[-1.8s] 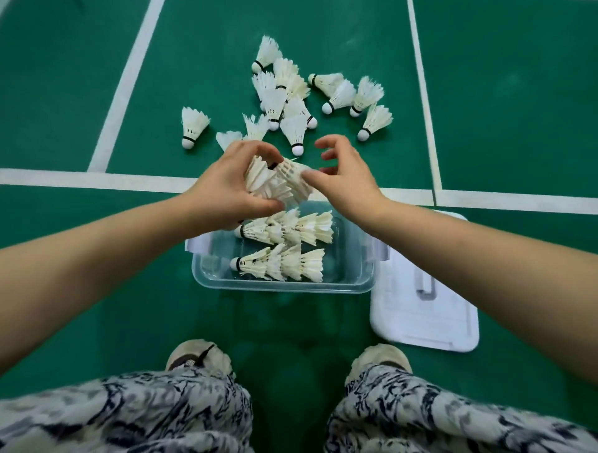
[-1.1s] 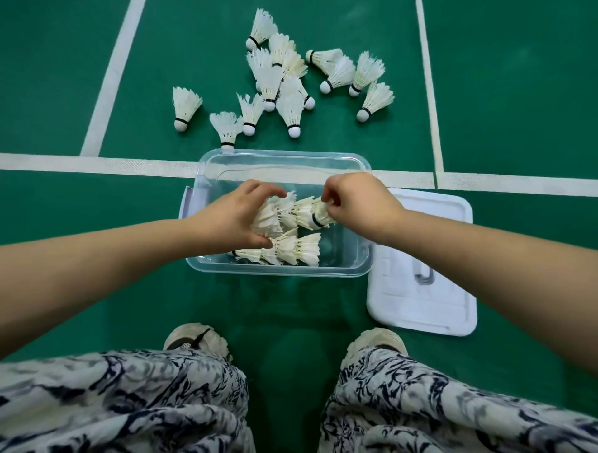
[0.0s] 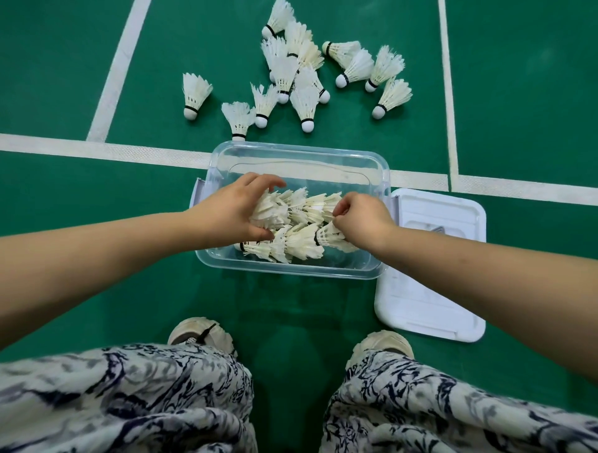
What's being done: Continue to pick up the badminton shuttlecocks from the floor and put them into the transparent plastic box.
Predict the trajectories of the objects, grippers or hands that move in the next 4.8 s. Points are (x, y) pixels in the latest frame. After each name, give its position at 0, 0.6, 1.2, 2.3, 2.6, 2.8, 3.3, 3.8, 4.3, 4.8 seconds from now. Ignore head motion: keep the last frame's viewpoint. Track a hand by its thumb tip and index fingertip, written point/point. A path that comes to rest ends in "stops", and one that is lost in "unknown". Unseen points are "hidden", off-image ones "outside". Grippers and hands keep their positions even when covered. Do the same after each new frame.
white feather shuttlecock: (335, 236) (318, 250) (327, 251) stops
white feather shuttlecock: (269, 210) (268, 212) (282, 207) (322, 208) (323, 222) (324, 228) (345, 226) stops
left hand: (274, 235)/(286, 181) (277, 238)/(284, 183) (293, 236)/(297, 178) (312, 209)/(305, 169) (306, 218)/(302, 171) (301, 220)/(296, 175) (302, 222)/(297, 173) (278, 114)/(282, 87) (271, 110)/(257, 72) (279, 103)/(263, 95)
right hand: (342, 215)/(331, 215) (334, 251)/(326, 254) (304, 235)/(311, 221) (334, 218)/(327, 186) (339, 213)/(330, 204) (342, 217)/(330, 212) (319, 224)/(323, 179) (308, 117)/(312, 97) (304, 114)/(318, 75) (289, 112)/(302, 73)

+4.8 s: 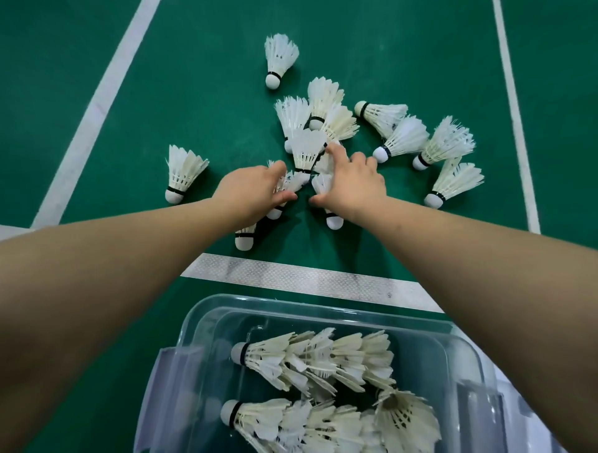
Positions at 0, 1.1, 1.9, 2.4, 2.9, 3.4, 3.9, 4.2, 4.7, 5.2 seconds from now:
white feather shuttlecock: (246, 232) hidden hidden outside outside outside outside outside outside outside
white feather shuttlecock: (288, 190) (266, 330) hidden hidden hidden hidden hidden hidden hidden hidden
white feather shuttlecock: (306, 152) (381, 203) (341, 430) (315, 399) (302, 390) (292, 385) (320, 420) (347, 420) (341, 424) (312, 415)
white feather shuttlecock: (328, 201) (458, 366) outside (383, 421) (341, 407) (336, 416) (376, 411) (395, 411) (397, 418) (396, 400)
white feather shuttlecock: (324, 163) (459, 220) (362, 436) stops
left hand: (297, 189)/(274, 175) (367, 290)/(354, 219) outside/(291, 419) (282, 418)/(271, 388) (271, 403)/(257, 387) (266, 399)/(258, 384) (291, 420)/(281, 406) (325, 426)/(315, 402) (317, 433)/(308, 408) (289, 429)/(281, 405)
right hand: (310, 198)/(330, 146) (404, 388)/(455, 180) outside/(349, 357) outside/(377, 418) (341, 442)/(342, 418) (338, 449)/(306, 393) (360, 433)/(350, 333) (410, 397)/(381, 352) (432, 396)/(437, 415) (409, 381)/(398, 370)

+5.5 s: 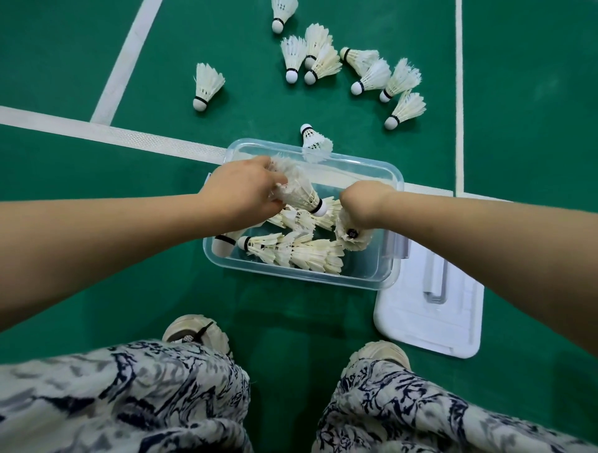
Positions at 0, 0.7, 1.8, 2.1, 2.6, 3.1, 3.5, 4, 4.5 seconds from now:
white feather shuttlecock: (226, 241) (229, 246) (230, 252) (233, 252) (229, 227) (228, 243) (224, 238) stops
white feather shuttlecock: hidden hidden hidden hidden (279, 207) (275, 225) (279, 198) (277, 192) (280, 210)
white feather shuttlecock: (299, 190) (304, 195) (309, 221) (312, 219) (309, 213) (294, 215) (297, 216) (310, 222) (310, 222)
white feather shuttlecock: (349, 224) (338, 222) (332, 227) hidden hidden hidden hidden (331, 229) (331, 229)
left hand: (285, 197)/(282, 191) (289, 203)/(284, 196) (292, 237)/(270, 231) (295, 233)/(271, 231) (286, 212)/(265, 203) (280, 231)/(267, 224) (277, 216)/(258, 211) (285, 207)/(270, 196) (280, 196)/(265, 147)
right hand: (353, 212)/(354, 213) (355, 199)/(355, 201) (338, 249)/(320, 204) (326, 237)/(328, 210) (321, 241)/(325, 197) (286, 243)/(285, 187) (280, 227)/(297, 197) (283, 195)/(281, 180) (282, 204)/(278, 195)

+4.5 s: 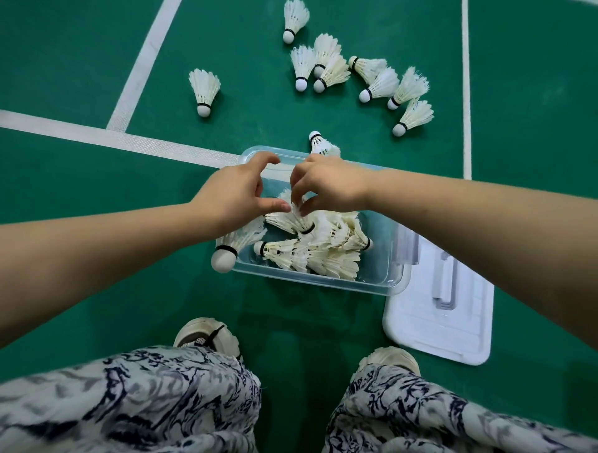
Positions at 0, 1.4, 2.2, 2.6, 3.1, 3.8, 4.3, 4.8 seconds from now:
white feather shuttlecock: (235, 243) (242, 230) (261, 204) (271, 212) (275, 236) (273, 232) (277, 233) (268, 234)
left hand: (293, 202)/(279, 155) (295, 191)/(277, 149) (273, 183)/(256, 150) (264, 193)/(249, 166) (260, 199)/(250, 176) (256, 201)/(249, 180) (255, 198)/(249, 180) (257, 192)/(258, 181)
right hand: (294, 211)/(290, 202) (283, 229)/(266, 190) (267, 194)/(263, 187) (282, 203)/(280, 202) (268, 218)/(259, 215) (255, 221)/(255, 216) (265, 221)/(254, 211) (288, 199)/(279, 185)

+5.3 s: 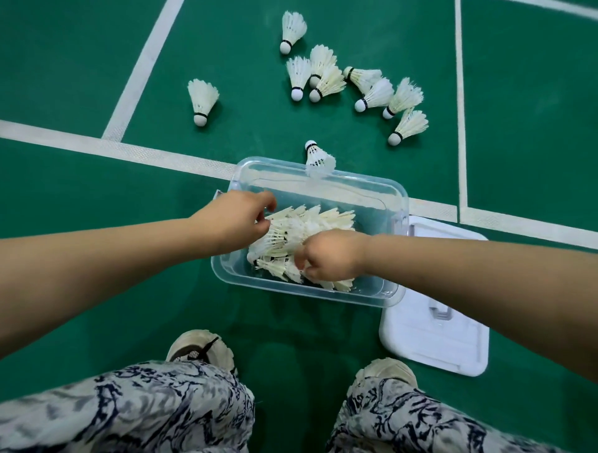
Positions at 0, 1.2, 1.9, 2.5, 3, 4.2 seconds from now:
white feather shuttlecock: (403, 97) (403, 97) (403, 97) (403, 97) hidden (393, 85)
white feather shuttlecock: (409, 126) (409, 126) (409, 126) (409, 126) (409, 126) (415, 114)
left hand: (268, 214)/(274, 206) (333, 185)/(342, 163) (428, 135)/(416, 74) unknown
right hand: (304, 268)/(301, 266) (363, 167)/(341, 171) (513, 131)/(450, 100) unknown

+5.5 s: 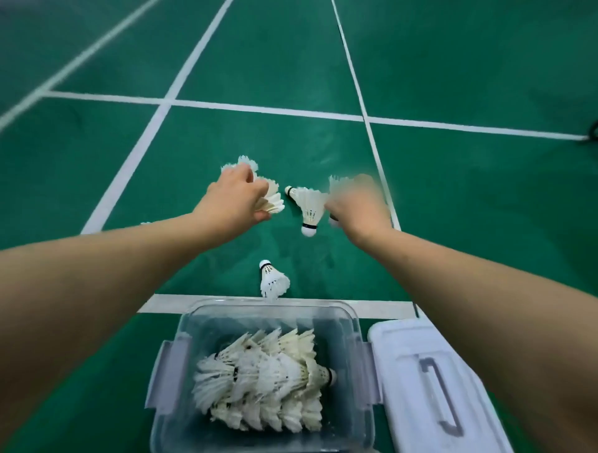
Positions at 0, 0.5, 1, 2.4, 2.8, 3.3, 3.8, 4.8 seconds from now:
white feather shuttlecock: (230, 173) (172, 211) (208, 295) (202, 279) (206, 253) (222, 244) (204, 242) (190, 249)
cream feather shuttlecock: (269, 197) (246, 249) (270, 368) (217, 337) (224, 318) (231, 308) (225, 290) (219, 298)
white feather shuttlecock: (312, 210) (300, 248) (307, 345) (246, 315) (253, 299) (263, 287) (247, 265) (238, 273)
white feather shuttlecock: (338, 194) (352, 215) (359, 279) (324, 308) (294, 322) (247, 321) (223, 332) hidden
white feather shuttlecock: hidden hidden hidden (335, 374) (292, 387) (245, 372) (224, 376) (223, 369)
left hand: (272, 216)/(257, 200) (257, 282)/(223, 240) (259, 398)/(246, 360) (199, 343)/(227, 327) (204, 323)/(235, 302) (209, 309)/(242, 290) (209, 294)/(231, 274) (204, 308)/(225, 281)
right hand: (329, 201)/(334, 212) (329, 231)/(345, 243) (343, 314)/(354, 311) (313, 321)/(326, 328) (287, 330)/(298, 340) (237, 320)/(257, 333) (220, 324)/(229, 363) (226, 347)/(226, 341)

